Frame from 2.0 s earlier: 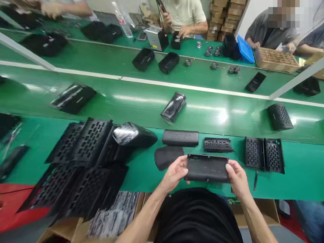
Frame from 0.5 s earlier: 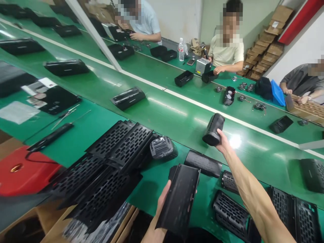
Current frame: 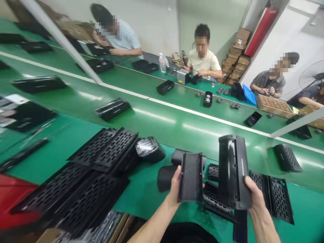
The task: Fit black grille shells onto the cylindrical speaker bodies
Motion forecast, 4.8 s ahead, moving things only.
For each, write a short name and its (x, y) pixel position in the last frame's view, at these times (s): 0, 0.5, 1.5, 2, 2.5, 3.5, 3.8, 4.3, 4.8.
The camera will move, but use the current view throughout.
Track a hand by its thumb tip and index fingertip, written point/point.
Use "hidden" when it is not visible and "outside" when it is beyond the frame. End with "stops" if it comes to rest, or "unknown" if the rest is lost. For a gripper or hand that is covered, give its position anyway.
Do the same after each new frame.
black speaker body: (234, 171) (225, 182) (220, 169) (225, 179) (231, 177) (221, 189) (221, 189) (217, 184) (215, 193)
black perforated grille shell: (191, 177) (210, 181) (213, 179) hidden hidden hidden hidden hidden (213, 202)
left hand: (181, 165)/(201, 170) (206, 181)/(220, 170) (208, 173)/(210, 154) (205, 178)/(210, 144) (205, 176)/(212, 163) (205, 194)/(204, 166) (202, 194)/(202, 164) (202, 181)/(200, 162) (199, 181)/(201, 170)
right hand: (243, 174)/(231, 166) (225, 189)/(238, 162) (222, 197)/(248, 181) (235, 202)/(249, 181) (220, 192)/(227, 171) (238, 209)/(244, 182) (242, 209)/(245, 184) (233, 201)/(239, 180) (236, 203)/(236, 185)

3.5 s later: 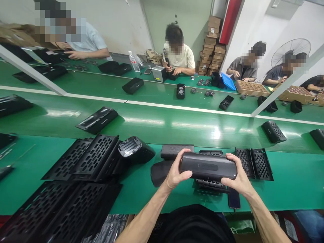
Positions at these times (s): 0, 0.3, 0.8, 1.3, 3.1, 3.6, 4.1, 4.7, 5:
black speaker body: (208, 166) (208, 165) (204, 162) (205, 170) (219, 127) (224, 128) stops
black perforated grille shell: hidden hidden hidden (205, 176) (221, 125) (224, 127) stops
black perforated grille shell: (210, 186) (210, 186) (210, 186) (210, 186) (210, 186) (210, 186) (210, 186) (211, 180) (210, 177)
black mesh fabric sheet: hidden hidden hidden hidden hidden (166, 171) (197, 180) (210, 182) (209, 180)
left hand: (191, 172)/(189, 150) (188, 172)/(187, 149) (188, 163)/(186, 149) (187, 165)/(189, 156) unknown
right hand: (223, 177)/(227, 156) (224, 176)/(227, 157) (219, 173)/(223, 155) (223, 175)/(223, 162) (225, 133)/(229, 134) (204, 171)/(206, 171) (200, 176)/(202, 180) (222, 175)/(223, 174) (222, 173)/(223, 173)

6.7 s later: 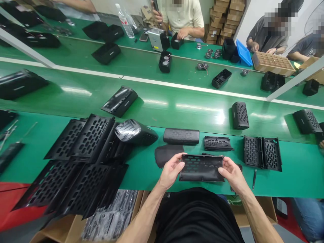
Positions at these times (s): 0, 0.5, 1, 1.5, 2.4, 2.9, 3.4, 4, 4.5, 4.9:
black speaker body: (136, 132) (136, 132) (136, 132) (136, 132) (139, 127) (152, 134) (196, 159) (209, 159) (204, 142) (211, 137)
black perforated grille shell: (202, 168) (193, 168) (181, 168) (159, 168) outside outside (157, 176) (179, 167) (186, 161) (198, 157)
black mesh fabric sheet: (202, 169) (198, 169) (191, 167) (180, 162) (125, 206) (121, 195) (180, 160) hidden hidden hidden
left hand: (184, 162)/(186, 154) (179, 163)/(182, 155) (171, 163)/(176, 154) (141, 170)/(166, 152) (87, 223)/(124, 181) (93, 210)/(128, 180) (166, 159)/(186, 151) (193, 156)/(208, 142) (190, 142)/(198, 134) (198, 138)/(206, 126)
right hand: (218, 167)/(219, 160) (212, 163)/(219, 164) (209, 164)/(209, 167) (197, 160)/(199, 166) (136, 139)/(149, 115) (158, 120)/(163, 104) (192, 153)/(202, 121) (202, 150)/(209, 122) (209, 163)/(231, 139) (215, 158)/(234, 142)

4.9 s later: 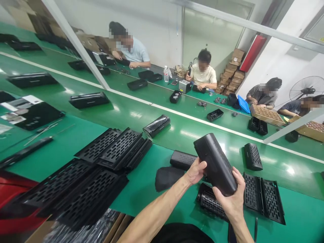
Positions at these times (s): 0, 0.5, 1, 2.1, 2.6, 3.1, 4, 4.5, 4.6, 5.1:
black speaker body: (216, 164) (224, 173) (220, 171) (216, 180) (213, 188) (213, 189) (226, 146) (233, 148) stops
black perforated grille shell: (208, 174) hidden hidden hidden (213, 186) (213, 188) (227, 145) (234, 147) stops
black mesh fabric sheet: (169, 178) (169, 178) (169, 178) (169, 178) (169, 178) (169, 178) (169, 178) (188, 188) (194, 191) (211, 208)
left hand: (205, 162)/(211, 155) (204, 166)/(209, 140) unknown
right hand: (217, 186)/(233, 172) (231, 194)/(240, 174) (215, 188)/(227, 162) (225, 199)/(232, 178) (228, 193)/(227, 182) (227, 195)/(224, 189) (232, 150)/(230, 153) (197, 187)/(197, 186) (195, 190)/(195, 193) (225, 210)/(226, 212)

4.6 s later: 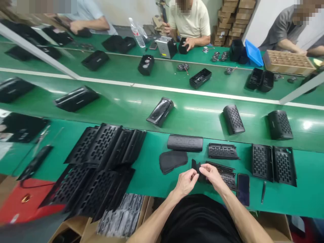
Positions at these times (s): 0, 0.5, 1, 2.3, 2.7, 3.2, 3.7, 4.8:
black perforated grille shell: (224, 177) (224, 177) (220, 176) (215, 181) (213, 181) (209, 180) (212, 178) (213, 177)
black mesh fabric sheet: (198, 170) (219, 179) (220, 178) (214, 181) (212, 181) (208, 180) (211, 177) (212, 176)
left hand: (198, 175)/(196, 179) (207, 171)/(204, 176) (207, 171)/(205, 175) (198, 174)/(196, 167) (195, 177)/(194, 165) (189, 176)/(190, 164) (193, 175)/(193, 163) (195, 174)/(194, 163)
right hand: (200, 168)/(201, 170) (233, 178)/(234, 178) (232, 176)/(234, 171) (230, 177)/(232, 169) (229, 182)/(232, 165) (225, 180)/(227, 165) (221, 189)/(216, 188) (223, 187)/(225, 178)

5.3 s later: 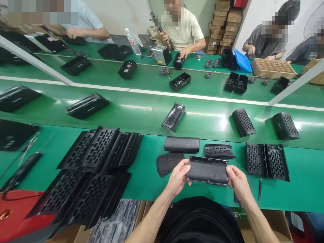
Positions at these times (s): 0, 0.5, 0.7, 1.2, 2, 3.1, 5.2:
black speaker body: (174, 117) (174, 117) (174, 117) (174, 117) (174, 117) (174, 117) (202, 140)
black perforated grille shell: (208, 171) (208, 172) (209, 173) (209, 173) (209, 178) (191, 174) (183, 147)
black mesh fabric sheet: (208, 171) (208, 173) (209, 173) (209, 174) (209, 179) (191, 174) (183, 147)
left hand: (192, 166)/(192, 163) (193, 168)/(192, 165) (193, 170)/(193, 166) (193, 169)/(194, 166) (188, 178)/(190, 168) (186, 158)/(194, 164) (173, 145)/(188, 139)
right hand: (227, 166)/(226, 173) (224, 167)/(226, 173) (225, 167)/(227, 174) (225, 168)/(228, 175) (230, 171)/(230, 171) (201, 149)/(202, 153) (212, 140)/(221, 119)

